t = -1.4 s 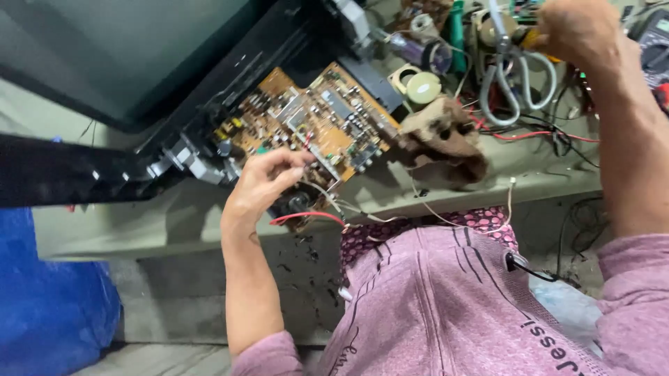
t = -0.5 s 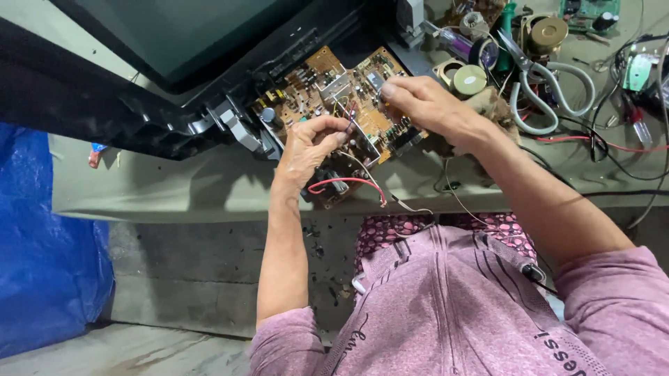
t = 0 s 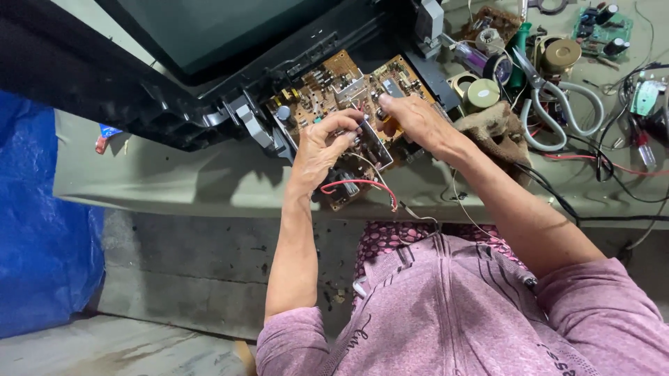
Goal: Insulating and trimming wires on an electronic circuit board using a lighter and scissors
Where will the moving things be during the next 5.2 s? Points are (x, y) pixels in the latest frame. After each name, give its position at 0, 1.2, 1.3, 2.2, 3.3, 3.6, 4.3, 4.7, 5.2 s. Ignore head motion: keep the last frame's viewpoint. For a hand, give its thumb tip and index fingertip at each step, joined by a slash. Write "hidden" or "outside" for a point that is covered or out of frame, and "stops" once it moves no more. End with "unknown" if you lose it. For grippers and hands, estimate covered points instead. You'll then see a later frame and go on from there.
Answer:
yellow lighter: (389, 124) (396, 98) (401, 91) (379, 115) (374, 120) stops
right hand: (378, 98)/(380, 134) (400, 115)/(384, 104) (393, 104)/(388, 100) (372, 104)/(377, 130) (372, 107)/(369, 125) (379, 107)/(367, 121) stops

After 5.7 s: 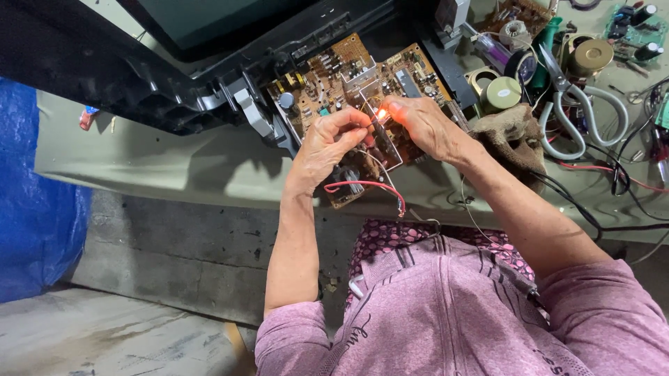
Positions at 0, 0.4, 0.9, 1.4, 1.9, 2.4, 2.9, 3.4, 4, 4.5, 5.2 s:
yellow lighter: (386, 119) (387, 119) (414, 102) (435, 93) (435, 91) (441, 99) (416, 97) (423, 102) (424, 103) (423, 91) (434, 87)
left hand: (370, 132)/(375, 128) (371, 130)/(377, 129) (368, 132)/(373, 128) (365, 131)/(371, 132) (368, 132)/(372, 130) (368, 131)/(372, 133) (368, 133)/(370, 135) (369, 132)/(371, 134) (370, 130)/(375, 126) (365, 126)/(370, 132) (359, 121)/(364, 126)
right hand: (395, 104)/(384, 124) (397, 102)/(382, 120) (425, 75)/(393, 101) (412, 92)/(414, 98) (405, 102)/(421, 50) (410, 100)/(408, 100) (398, 112)/(394, 74) (395, 105)/(398, 101) (408, 114)/(395, 92) (399, 91)/(397, 88) (414, 85)/(409, 77)

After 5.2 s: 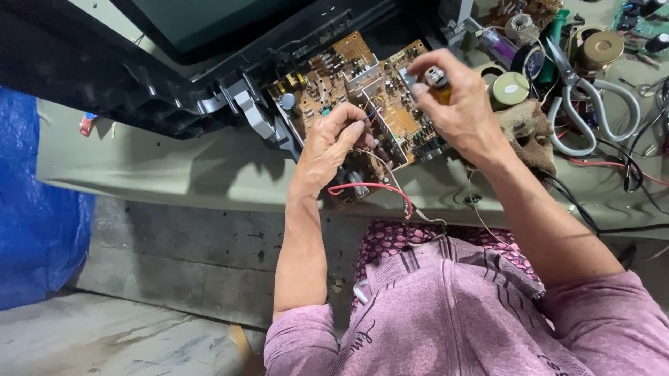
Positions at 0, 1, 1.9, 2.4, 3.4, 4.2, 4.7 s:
yellow lighter: (440, 86) (410, 99) (413, 90) (400, 104) (404, 79) (377, 103) (417, 75)
right hand: (419, 83)/(413, 76) (381, 103)/(381, 105) (391, 96)/(383, 85) (384, 112)/(382, 109) (401, 86)/(386, 73) (380, 112)/(369, 91) (419, 88)/(407, 85)

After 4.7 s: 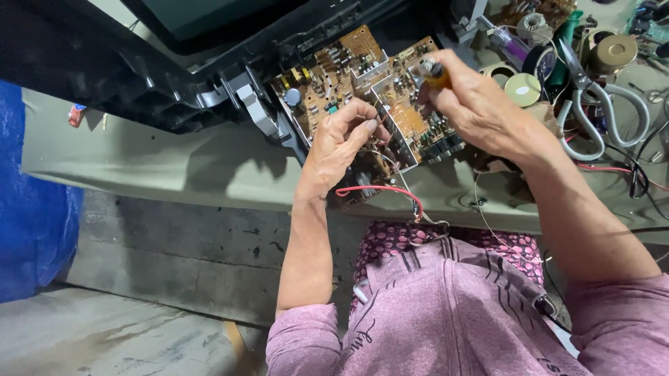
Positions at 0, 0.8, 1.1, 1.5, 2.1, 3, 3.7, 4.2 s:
yellow lighter: (436, 75) (407, 121) (406, 128) (406, 125) (406, 126) (406, 125) (471, 68) (454, 81)
left hand: (374, 121)/(379, 128) (380, 127)/(389, 129) stops
right hand: (437, 89)/(424, 85) (404, 108)/(401, 133) (400, 113)/(407, 135) (404, 107)/(400, 135) (407, 106)/(402, 134) (402, 106)/(400, 141) (445, 75)/(440, 76) (424, 87)/(427, 57)

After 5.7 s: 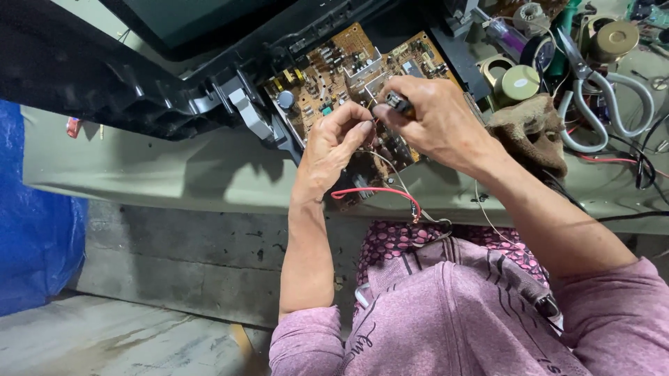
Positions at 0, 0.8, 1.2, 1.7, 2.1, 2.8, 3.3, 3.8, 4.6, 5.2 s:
yellow lighter: (401, 104) (405, 111) (476, 59) (393, 119) (461, 62) (418, 104) (417, 105) (440, 90) (417, 108) (450, 94)
thin red and yellow wires: (374, 118) (378, 121) (376, 118) (374, 122) (375, 120) (383, 119) (387, 116) (377, 115) (385, 115) (390, 126)
left hand: (367, 124)/(374, 124) (374, 128)/(374, 133) (368, 124)/(372, 133) (368, 127)/(372, 137) (369, 128)/(373, 137) (373, 130)/(378, 120) (382, 124)/(377, 119) (370, 117)/(365, 122) (378, 125)/(379, 117) (388, 133)/(387, 133)
right hand: (387, 108)/(382, 102) (389, 118)/(385, 101) (458, 47)/(450, 47) (410, 121)/(381, 101) (436, 53)/(433, 57) (395, 107)/(397, 107) (390, 109)/(395, 111) (410, 86)/(406, 73) (390, 110)/(392, 107) (429, 93)/(411, 85)

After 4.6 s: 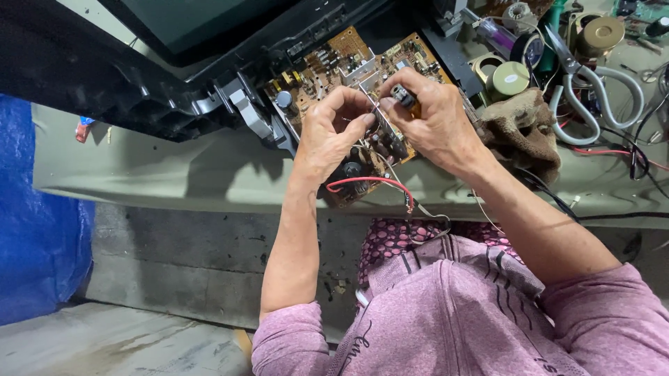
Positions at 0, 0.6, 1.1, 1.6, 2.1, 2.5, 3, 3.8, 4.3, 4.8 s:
yellow lighter: (408, 101) (438, 86) (508, 48) (629, 63) (615, 97) stops
thin red and yellow wires: (376, 108) (382, 119) (383, 111) (383, 107) (384, 111) (382, 112) (377, 118) (383, 121) (376, 120) (388, 111)
left hand: (370, 118)/(371, 110) (379, 124)/(379, 125) (380, 116)/(382, 117) (374, 114)/(383, 107) (374, 117)/(377, 122) (377, 121)/(382, 122) (381, 123)/(385, 125) (388, 126)/(391, 129) (380, 124)/(380, 126) (384, 119)/(382, 120)
right hand: (381, 102)/(383, 100) (417, 84)/(400, 77) (497, 62)/(491, 28) (627, 68)/(623, 47) (455, 89)/(454, 63) (398, 99)/(397, 96) (394, 114)/(396, 109) (398, 114)/(405, 122) (398, 110)/(403, 118) (415, 102)/(416, 104)

